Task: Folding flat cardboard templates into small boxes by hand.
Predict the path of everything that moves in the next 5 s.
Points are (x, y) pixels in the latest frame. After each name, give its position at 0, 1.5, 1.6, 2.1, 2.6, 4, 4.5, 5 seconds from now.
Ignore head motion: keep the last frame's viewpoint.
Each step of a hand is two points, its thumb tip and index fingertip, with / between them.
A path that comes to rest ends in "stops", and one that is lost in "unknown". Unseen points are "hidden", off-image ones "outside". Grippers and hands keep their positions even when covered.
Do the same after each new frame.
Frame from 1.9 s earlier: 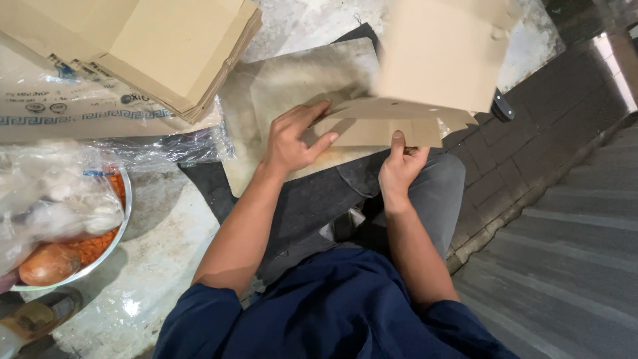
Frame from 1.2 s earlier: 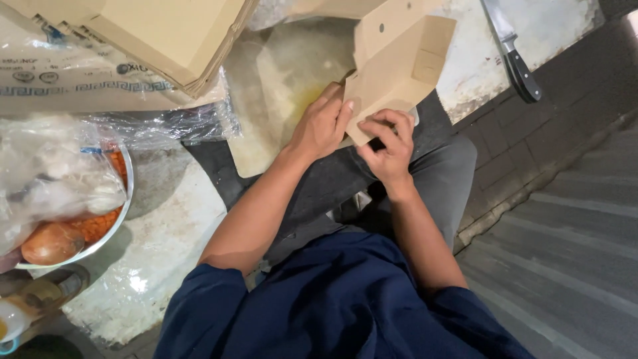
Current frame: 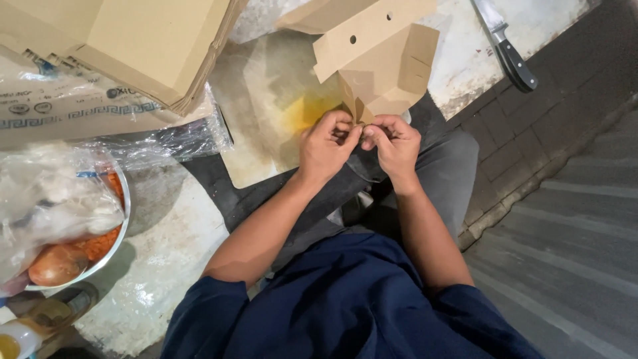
small brown cardboard box: (377, 58) (354, 79) (357, 80) (372, 86) (367, 81) (368, 89) stops
left hand: (359, 126)/(349, 121) (330, 114)/(312, 74) (328, 114)/(318, 75) (330, 116)/(333, 75) (375, 122)/(380, 112) (392, 133)/(401, 129) (393, 135)/(403, 132) (388, 138)/(400, 128)
right hand: (368, 126)/(372, 121) (423, 122)/(437, 103) (420, 117)/(427, 95) (398, 139)/(441, 89) (388, 138)/(425, 98) (401, 120)/(396, 118) (416, 123)/(399, 113) (397, 131)/(401, 105)

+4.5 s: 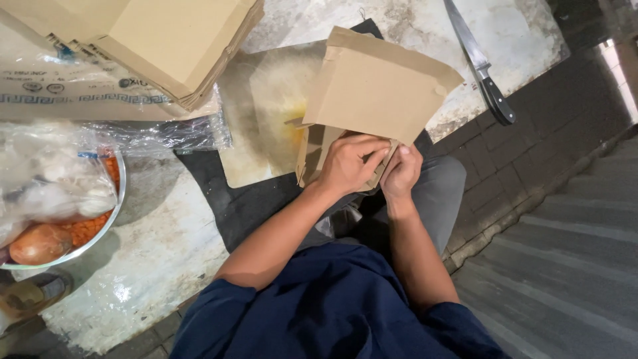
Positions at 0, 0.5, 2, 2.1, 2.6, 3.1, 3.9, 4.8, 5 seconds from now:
small brown cardboard box: (369, 108) (365, 106) (404, 128) (407, 128) (408, 132) (411, 151) (416, 160) (404, 144) (397, 151)
left hand: (384, 148)/(393, 146) (379, 151)/(390, 142) (384, 160)/(389, 156) (380, 153)/(384, 151) (384, 155)/(379, 152) (382, 147)/(379, 144) (380, 149)/(385, 145) (373, 145)/(376, 127) (357, 129)/(353, 110)
right hand: (405, 141)/(391, 131) (388, 146)/(393, 124) (413, 147)/(420, 122) (411, 149)/(428, 130) (402, 152)/(403, 140) (402, 152)/(415, 129) (424, 167)/(443, 152) (428, 133)/(462, 128) (432, 130)/(470, 128)

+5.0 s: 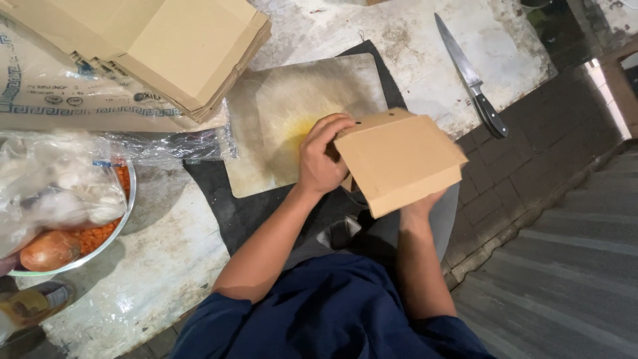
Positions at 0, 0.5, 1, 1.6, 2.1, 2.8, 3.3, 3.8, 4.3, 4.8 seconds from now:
small brown cardboard box: (397, 162) (395, 160) (392, 165) (397, 149) (390, 160) (342, 142) (337, 141) (332, 159) (327, 162) (326, 159)
left hand: (358, 140)/(354, 122) (355, 155)/(366, 116) (377, 150)/(363, 164) (359, 140)/(348, 114) (384, 176)/(378, 161) (389, 175)/(391, 174) (389, 171)/(393, 173) (391, 179)/(396, 183) (396, 184)/(401, 185) (387, 179)/(394, 179)
right hand: (430, 141)/(465, 140) (438, 156)/(438, 135) (431, 158)/(435, 142) (442, 157)/(442, 146) (420, 165)/(457, 160) (395, 181)/(404, 178) (395, 181)/(400, 180) (398, 178)/(401, 177) (401, 181)/(405, 181) (395, 185)/(396, 180)

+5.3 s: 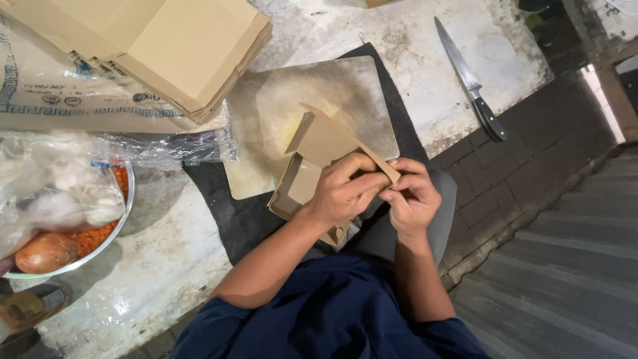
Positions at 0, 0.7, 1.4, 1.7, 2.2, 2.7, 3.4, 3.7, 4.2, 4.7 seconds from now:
small brown cardboard box: (321, 160) (376, 179) (407, 156) (407, 153) (408, 153) (406, 155) (408, 156) (412, 154) (418, 162) (418, 164)
left hand: (383, 170)/(394, 177) (347, 150)/(362, 137) (382, 181)/(402, 170) (384, 169)/(394, 166) (387, 170)/(389, 169) (382, 164)/(383, 159) (380, 164)/(383, 161) (382, 163)/(386, 163) (392, 173)/(399, 165) (389, 173)/(396, 155)
right hand: (382, 189)/(394, 186) (442, 169)/(452, 167) (396, 181)/(412, 167) (410, 175)/(423, 172) (392, 173)/(398, 171) (395, 173)/(398, 171) (388, 172)/(393, 170) (387, 171)/(395, 167) (394, 171)/(403, 159) (409, 170)/(413, 156)

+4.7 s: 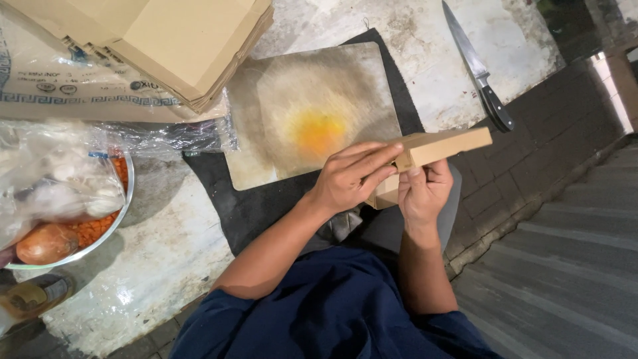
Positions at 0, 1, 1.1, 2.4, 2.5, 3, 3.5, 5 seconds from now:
small brown cardboard box: (424, 155) (416, 155) (416, 154) (408, 147) (406, 135) (396, 108) (400, 112) (386, 100)
left hand: (394, 164)/(402, 145) (386, 156)/(393, 148) (387, 158)/(395, 153) (379, 149)/(385, 137) (369, 137)/(366, 123) (352, 122)/(346, 104) (375, 140)/(380, 128) (377, 141)/(374, 132)
right hand: (414, 161)/(418, 146) (396, 162)/(404, 141) (394, 163)/(402, 142) (408, 162)/(419, 141) (448, 155)/(466, 140) (401, 149)/(434, 121) (373, 168)/(405, 128) (389, 141)/(385, 129)

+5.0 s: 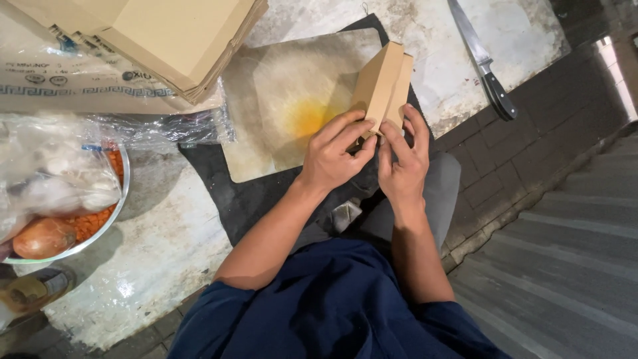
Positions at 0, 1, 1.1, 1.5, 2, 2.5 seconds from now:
small brown cardboard box: (384, 90) (384, 91) (383, 91) (395, 101) (400, 143) (399, 108)
left hand: (375, 132)/(372, 123) (374, 138)/(384, 122) (369, 133)/(382, 124) (384, 143)/(375, 129) (373, 152)/(389, 132) (373, 141)/(382, 137)
right hand: (388, 133)/(383, 120) (392, 140)/(393, 122) (390, 143)/(392, 123) (413, 141)/(442, 111) (438, 148)/(447, 116) (445, 138)/(464, 120)

